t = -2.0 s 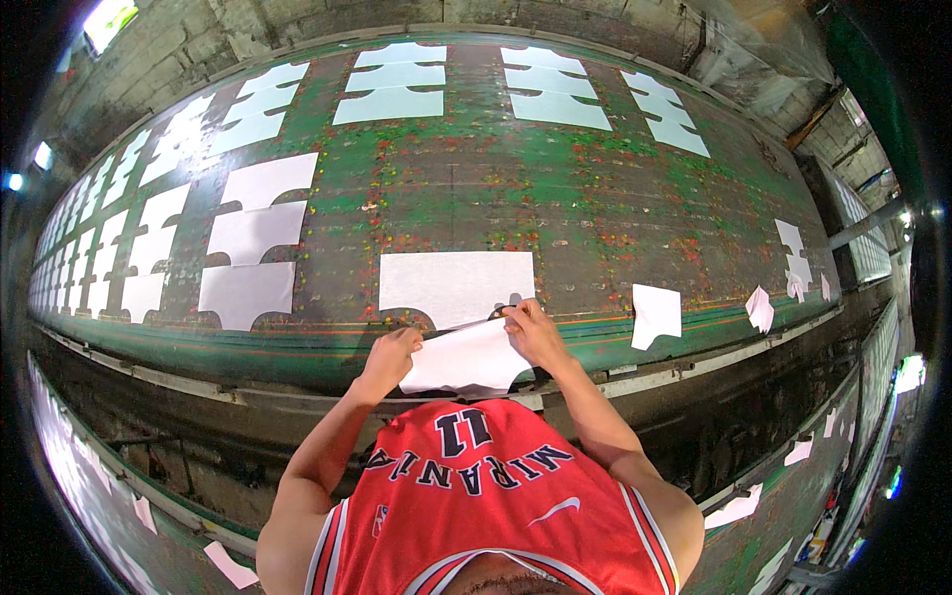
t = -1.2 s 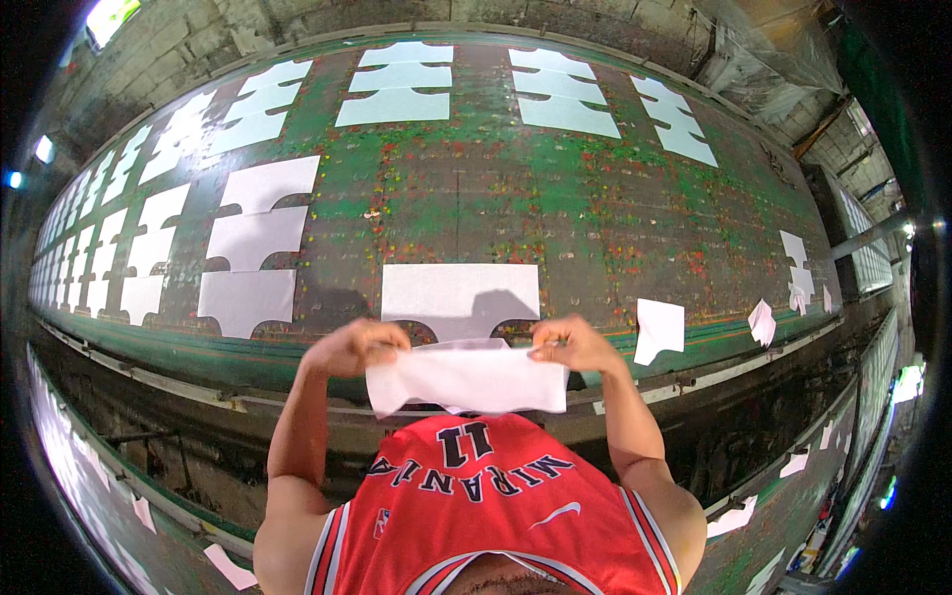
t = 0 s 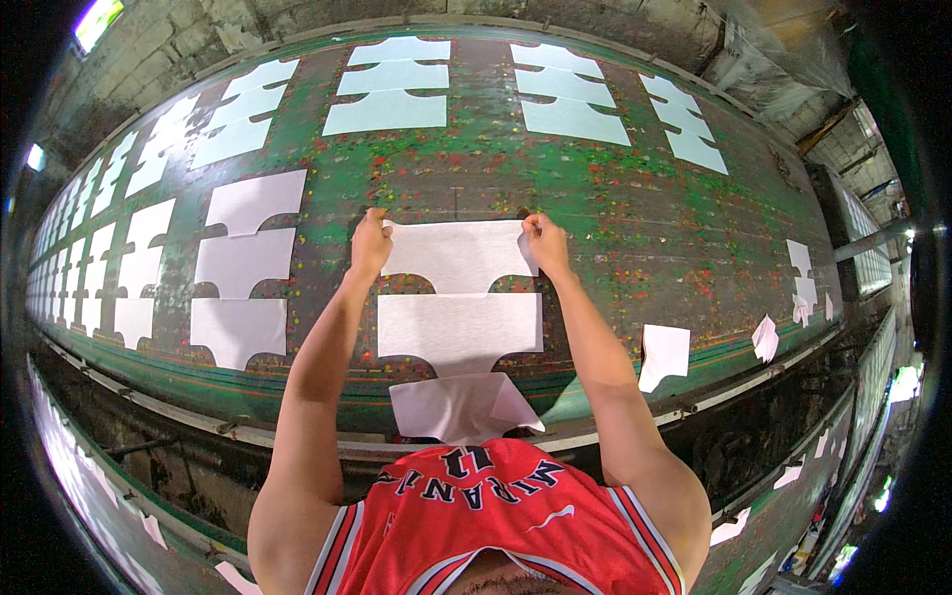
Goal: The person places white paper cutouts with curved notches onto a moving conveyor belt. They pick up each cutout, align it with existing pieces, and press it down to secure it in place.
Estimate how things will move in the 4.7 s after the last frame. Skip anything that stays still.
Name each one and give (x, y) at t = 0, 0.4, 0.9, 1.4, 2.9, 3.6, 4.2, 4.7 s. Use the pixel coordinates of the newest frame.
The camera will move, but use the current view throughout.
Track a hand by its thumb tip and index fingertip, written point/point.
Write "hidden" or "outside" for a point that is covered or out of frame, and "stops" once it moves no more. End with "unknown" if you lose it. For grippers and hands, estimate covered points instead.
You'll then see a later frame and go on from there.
white notched cutout: (464, 408) (464, 408) (464, 408) (466, 420) (497, 439) (547, 497) (626, 523) outside
left hand: (387, 229)/(380, 215) (444, 250)/(415, 224) (540, 268)/(532, 230) (431, 373)/(430, 354) (402, 337)/(407, 326) (500, 373)/(532, 373) (564, 397)/(564, 390) (612, 476)/(609, 466)
right hand: (526, 224)/(529, 223) (527, 218)/(532, 215) (549, 240)/(552, 236) (493, 399)/(507, 399) (559, 388)/(561, 385) (502, 377)/(523, 333) (627, 414)/(636, 408) (644, 536)/(647, 535)

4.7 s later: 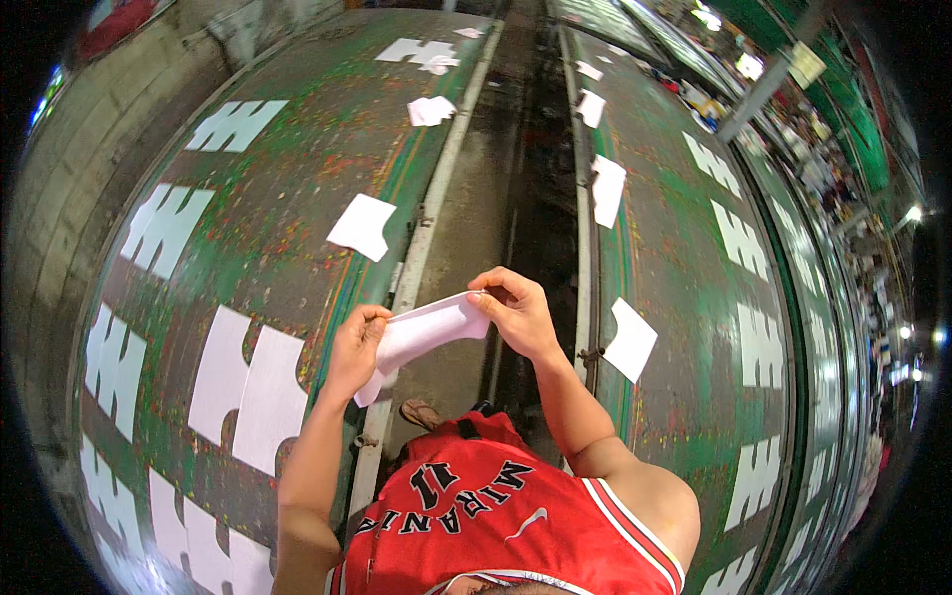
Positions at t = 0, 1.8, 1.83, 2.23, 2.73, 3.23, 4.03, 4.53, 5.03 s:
white notched cutout: (425, 330) (514, 345) (515, 345) (520, 343) (538, 356) (565, 353) (577, 348) (581, 352) (583, 387)
left hand: (385, 319)/(388, 318) (448, 328)/(448, 323) (445, 327)/(445, 322) (444, 332)/(440, 331) (463, 347)/(455, 345) (478, 334)/(479, 331) (489, 313)/(493, 310) (488, 318)/(493, 317) (488, 347)/(498, 346)
right hand: (469, 297)/(473, 293) (575, 341)/(586, 342) (575, 341)/(587, 343) (587, 333)/(598, 333) (606, 346)/(617, 344) (629, 356)/(640, 357) (649, 359)/(649, 357) (654, 367)/(654, 364) (655, 404)/(657, 402)

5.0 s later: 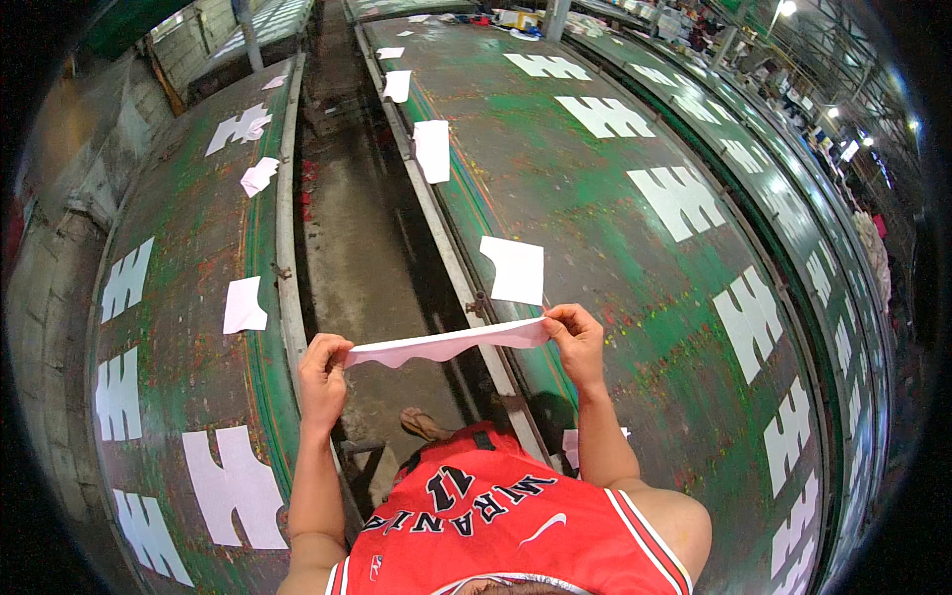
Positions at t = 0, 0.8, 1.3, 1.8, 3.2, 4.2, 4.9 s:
white notched cutout: (446, 344) (522, 391) (567, 422) (562, 422) (536, 408) stops
left hand: (343, 354)/(346, 349) (411, 375)/(421, 369) (467, 393)/(477, 391) (466, 396)/(473, 394) (437, 391)/(443, 389) stops
right hand: (545, 319)/(547, 316) (613, 392)/(615, 389) (644, 430)/(646, 428) (641, 424)/(644, 422) (623, 404)/(625, 403) stops

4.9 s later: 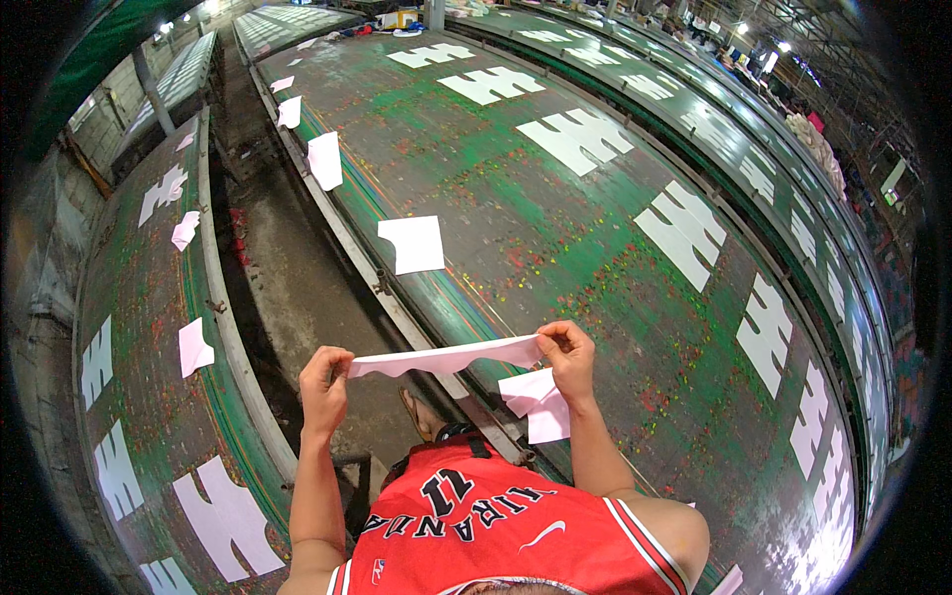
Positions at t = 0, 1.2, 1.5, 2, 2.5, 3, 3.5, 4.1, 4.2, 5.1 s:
white notched cutout: (443, 358) (444, 360) (442, 364) (413, 377) (397, 381) (376, 377) (310, 393) (229, 480) (225, 491) (205, 532)
left hand: (348, 363)/(348, 360) (345, 361)/(347, 358) (342, 363)/(342, 359) (320, 381)/(320, 377) (313, 390)/(312, 385) (299, 397)/(298, 392) (252, 432)/(251, 431) (237, 541)/(239, 543) (247, 557)/(249, 558) (236, 588)/(239, 591)
right hand: (538, 336)/(541, 334) (540, 340)/(544, 337) (541, 340)/(549, 318) (515, 340)/(514, 332) (497, 347)/(497, 343) (475, 341)/(473, 336) (397, 334)/(391, 327) (242, 397)/(241, 397) (226, 409)/(226, 409) (170, 483)/(170, 481)

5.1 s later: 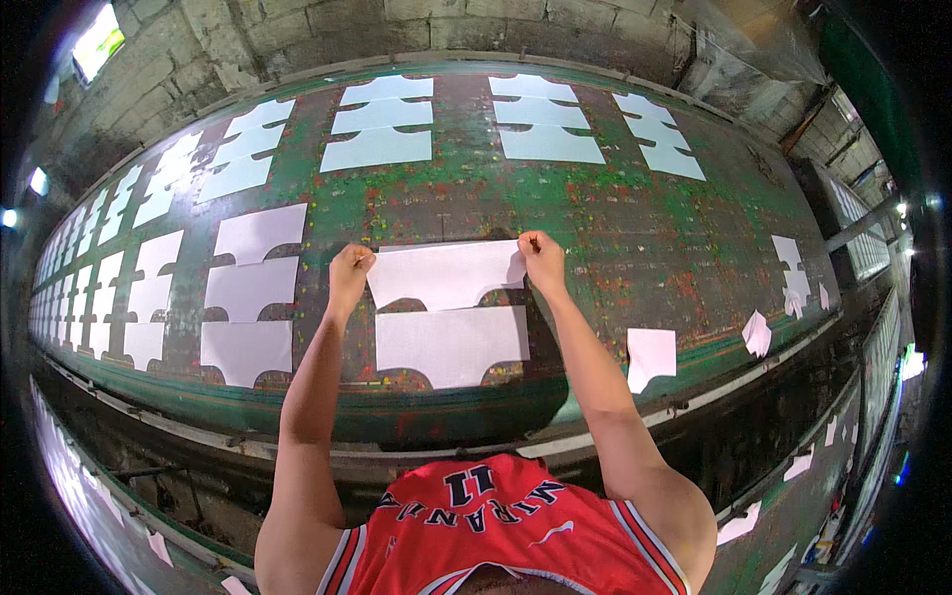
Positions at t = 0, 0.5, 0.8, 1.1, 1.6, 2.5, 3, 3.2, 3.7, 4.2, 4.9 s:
white notched cutout: (448, 271) (448, 223) (445, 218) (445, 218) (454, 216) stops
white notched cutout: hidden hidden hidden hidden hidden hidden hidden hidden hidden (640, 358) (653, 376)
folded stack of white cutouts: (652, 357) (652, 357) (652, 357) (652, 357) (652, 357) (652, 357) (652, 357) (652, 357) (652, 357) (643, 359) (653, 378)
left hand: (371, 258)/(367, 257) (384, 206)/(375, 197) (384, 200)/(373, 192) (383, 204)/(374, 194) (432, 219)/(405, 201) (358, 249)/(334, 233) (422, 342)/(419, 323) (438, 349)/(440, 336) (511, 341)/(514, 337) (621, 340)/(619, 329) (635, 374)/(637, 361)
right hand: (521, 242)/(523, 241) (513, 198)/(515, 198) (510, 193)/(511, 192) (508, 192)/(511, 188) (507, 190)/(514, 181) (558, 346)/(553, 352) (522, 392)/(524, 389) (514, 420)/(516, 414) (625, 367)/(625, 364) (662, 341)/(664, 330) (665, 353)/(663, 350)

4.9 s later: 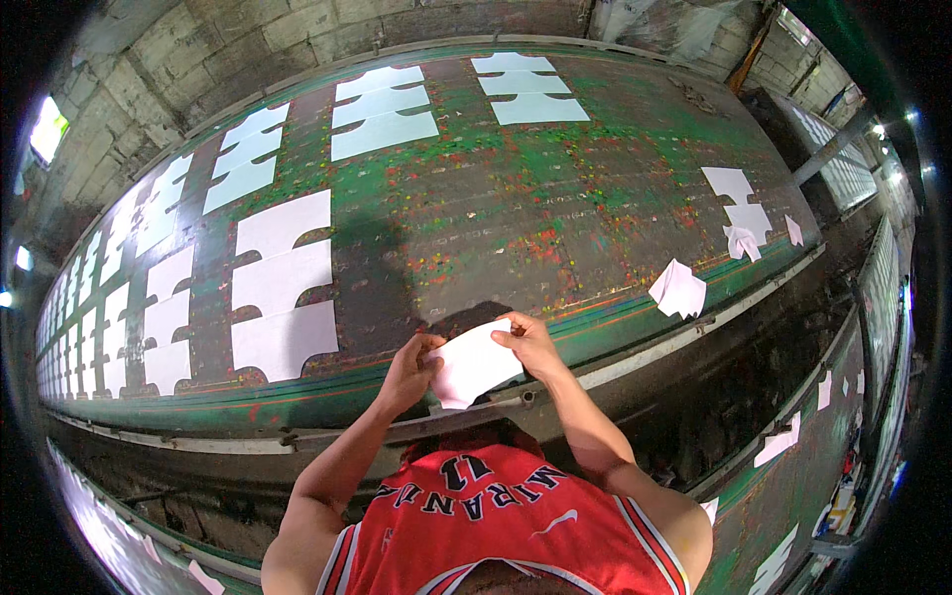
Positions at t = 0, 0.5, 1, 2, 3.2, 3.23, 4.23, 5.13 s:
white notched cutout: (473, 361) (426, 391) (405, 397) (404, 394) (448, 311) (451, 309) (491, 299) (492, 293)
folded stack of white cutouts: (473, 364) (423, 397) (399, 405) (374, 432) (382, 406) stops
left hand: (440, 361)/(442, 346) (396, 396)/(396, 388) (370, 394)/(371, 401) (420, 396)/(423, 376) (366, 322)/(361, 308) (365, 321)/(361, 308) (418, 287)/(411, 277) (430, 285)/(418, 269)
right hand: (491, 333)/(493, 329) (454, 367)/(460, 365) (438, 370)/(443, 369) (423, 395)/(408, 384) (540, 267)/(539, 264) (541, 266)/(540, 263) (555, 257)/(558, 255) (548, 252)/(552, 251)

